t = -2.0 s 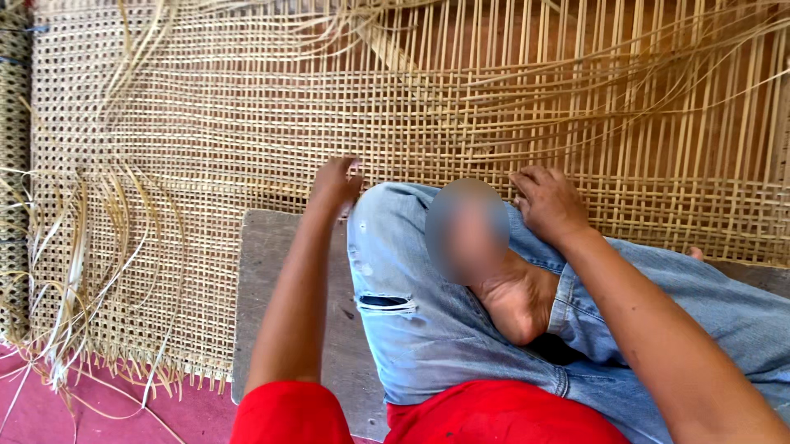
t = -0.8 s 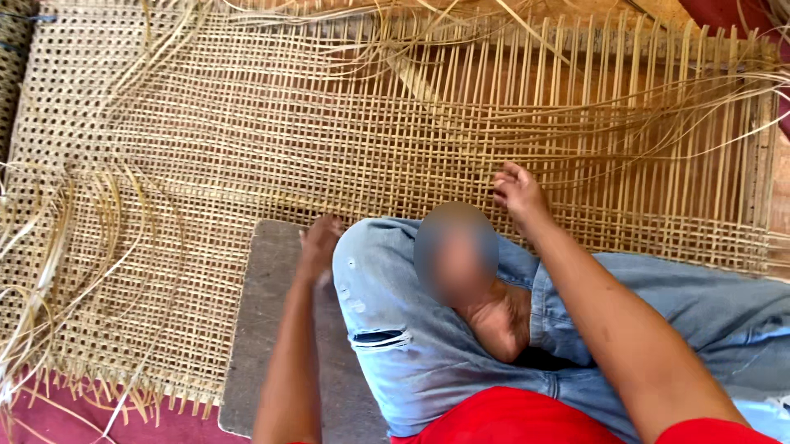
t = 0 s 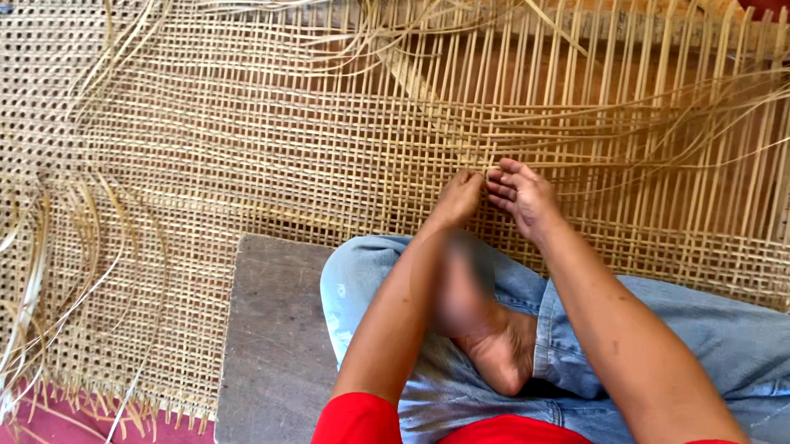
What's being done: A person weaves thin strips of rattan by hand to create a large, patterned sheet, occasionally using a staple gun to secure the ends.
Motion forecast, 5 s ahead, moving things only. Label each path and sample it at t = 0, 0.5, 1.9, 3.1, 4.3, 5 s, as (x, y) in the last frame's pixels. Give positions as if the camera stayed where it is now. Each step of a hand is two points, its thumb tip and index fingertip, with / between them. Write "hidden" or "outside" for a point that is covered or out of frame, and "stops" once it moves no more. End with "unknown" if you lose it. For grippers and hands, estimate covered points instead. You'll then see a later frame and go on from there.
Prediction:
left hand: (485, 179)/(485, 183) (482, 178)/(484, 185) (460, 146)/(465, 140) (467, 111)/(472, 118) (446, 96)/(450, 109) (438, 92)/(444, 107)
right hand: (505, 178)/(506, 163) (507, 155)/(504, 145) (525, 133)/(489, 145) stops

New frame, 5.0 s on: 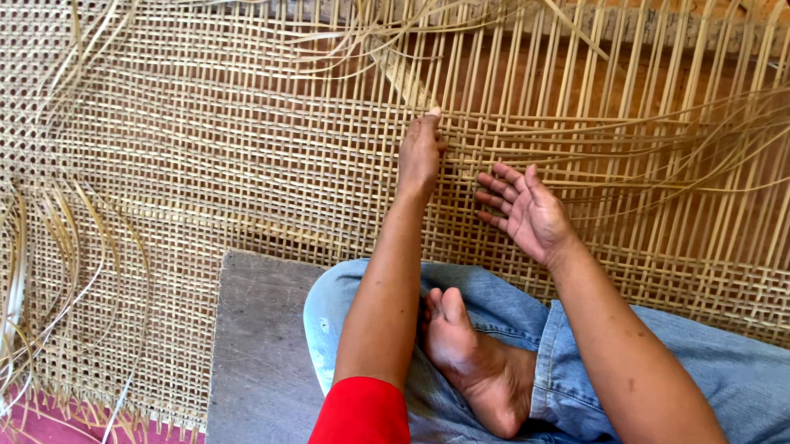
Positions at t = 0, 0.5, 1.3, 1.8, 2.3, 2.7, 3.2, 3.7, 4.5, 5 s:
thin rattan strip: (623, 213) (623, 213) (623, 213) (623, 213) (623, 213) (629, 216) (651, 238) (577, 217) (356, 235) (312, 233)
left hand: (435, 112)/(442, 125) (427, 121)/(432, 139) (417, 113)/(422, 122) (443, 135)/(444, 139) (470, 232)/(470, 223) (475, 232)/(476, 222) (531, 248)/(535, 212) (494, 246)/(458, 205) (501, 236)/(498, 229) (481, 209)/(473, 211)
right hand: (533, 166)/(494, 168) (529, 167)/(493, 169) (525, 170)/(494, 171) (555, 192)/(541, 184) (516, 237)/(520, 225) (514, 228)/(526, 225) (536, 238)/(551, 243) (660, 218)/(658, 225) (545, 249)/(540, 247) (505, 238)/(499, 223)

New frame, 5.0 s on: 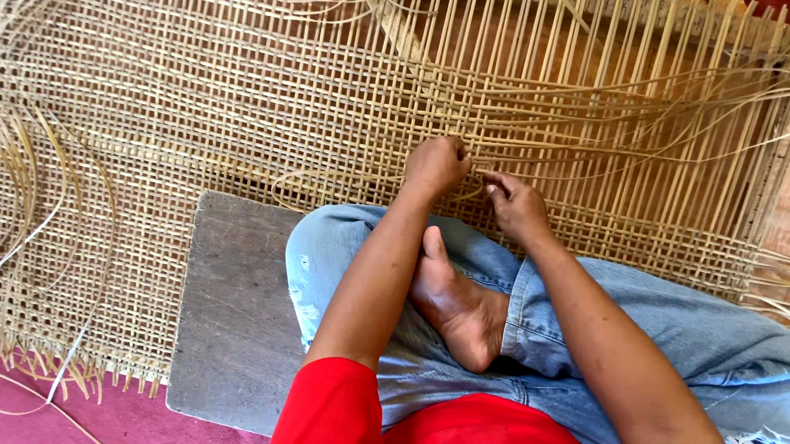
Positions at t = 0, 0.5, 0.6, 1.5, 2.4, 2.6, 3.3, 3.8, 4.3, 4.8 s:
thin rattan strip: (302, 171) (299, 168) (299, 168) (336, 207) (349, 209) (355, 192) (359, 182) (367, 171) (376, 168) (385, 165)
right hand: (489, 192)/(483, 179) (502, 186)/(502, 173) (501, 176)/(505, 164) (493, 161)/(489, 170) (490, 172)/(496, 180) (501, 173)/(502, 178) (512, 169)/(512, 174) (526, 173)/(528, 178) (543, 175)/(545, 177) (563, 177)/(561, 178)

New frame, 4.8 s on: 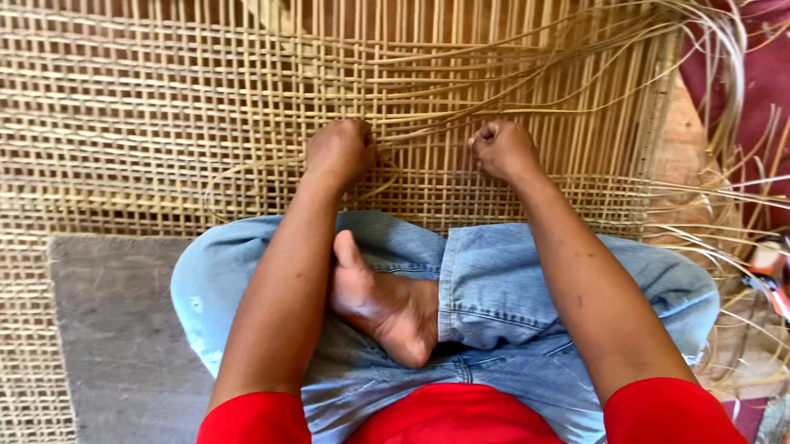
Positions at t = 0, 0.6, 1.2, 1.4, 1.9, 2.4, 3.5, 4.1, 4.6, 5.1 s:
thin rattan strip: (281, 162) (282, 162) (279, 162) (284, 166) (323, 164) (333, 160) (362, 152) (374, 152) (387, 164) (400, 167)
right hand: (475, 144)/(473, 145) (492, 147)/(492, 149) (509, 149)/(510, 152) (509, 142)/(517, 140) (527, 147)/(535, 146) (530, 143)/(530, 143) (560, 147)/(561, 149) (581, 148)/(578, 150) (598, 147)/(595, 153) (596, 146)/(608, 152)

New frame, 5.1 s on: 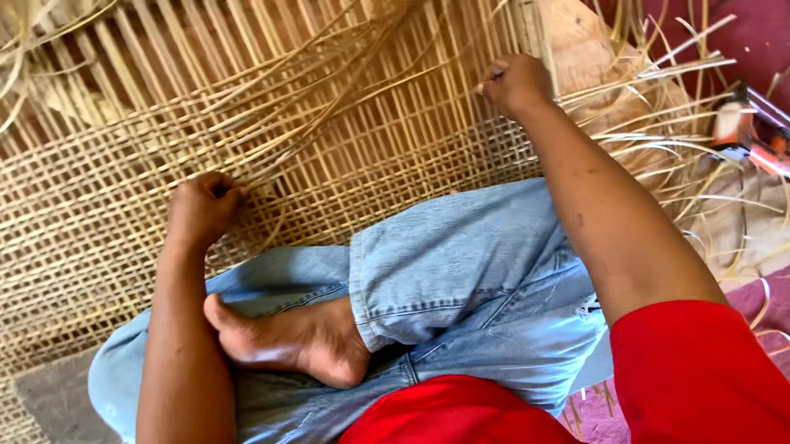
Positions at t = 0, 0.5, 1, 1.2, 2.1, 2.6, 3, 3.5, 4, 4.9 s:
thin rattan strip: (278, 197) (275, 202) (275, 201) (276, 198) (274, 201) (278, 201) (277, 205) (278, 206) (282, 203) (411, 128)
left hand: (244, 191)/(240, 196) (237, 194)/(235, 201) (235, 190)/(236, 202) (240, 190)/(237, 198) (243, 187)/(236, 198) (253, 183)/(243, 194) (244, 185)/(235, 198) (247, 187)/(234, 199) (261, 182)/(246, 191) (279, 212)/(270, 209)
right hand: (477, 87)/(494, 88) (485, 87)/(501, 83) (503, 80)/(522, 76) (510, 73)/(523, 73) (528, 83)/(535, 73) (543, 75)/(550, 64) (535, 68)/(553, 63) (537, 71)/(550, 57) (550, 78)/(555, 75) (584, 71)/(585, 64)

